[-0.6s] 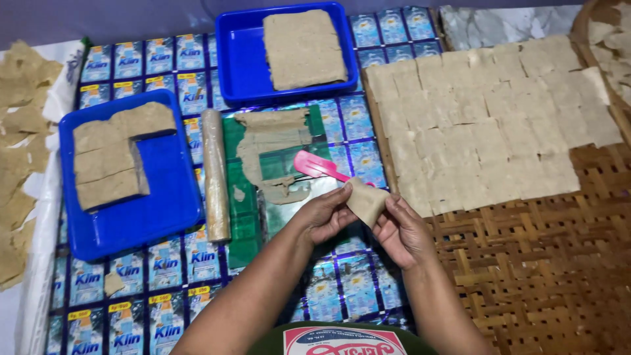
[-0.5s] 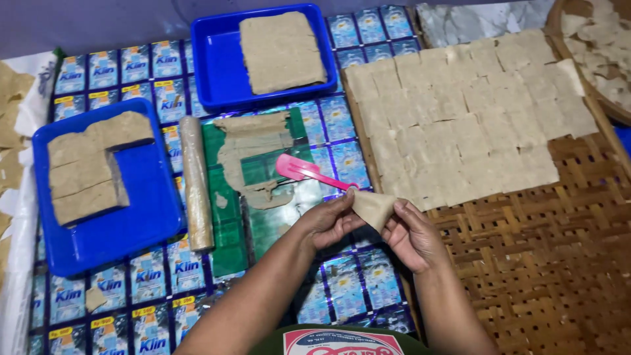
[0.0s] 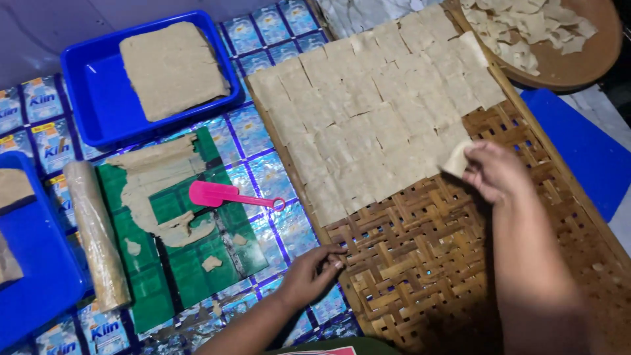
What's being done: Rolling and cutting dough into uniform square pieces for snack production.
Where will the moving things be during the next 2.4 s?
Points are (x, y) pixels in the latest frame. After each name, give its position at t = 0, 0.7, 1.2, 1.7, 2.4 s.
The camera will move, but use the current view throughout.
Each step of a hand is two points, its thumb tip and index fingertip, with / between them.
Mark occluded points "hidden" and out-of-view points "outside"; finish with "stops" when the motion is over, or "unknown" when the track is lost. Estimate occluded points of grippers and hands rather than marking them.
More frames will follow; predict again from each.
thin square dough piece: (456, 159) (482, 122) (486, 127) (483, 128) (411, 167)
left hand: (338, 266)/(343, 251) (336, 262)/(341, 252) (335, 265)/(340, 254) (334, 266)/(338, 256) (200, 270)/(205, 263)
right hand: (472, 152)/(467, 149) (496, 129)/(504, 123) (502, 136)/(508, 132) (503, 136)/(503, 133) (239, 202)/(228, 191)

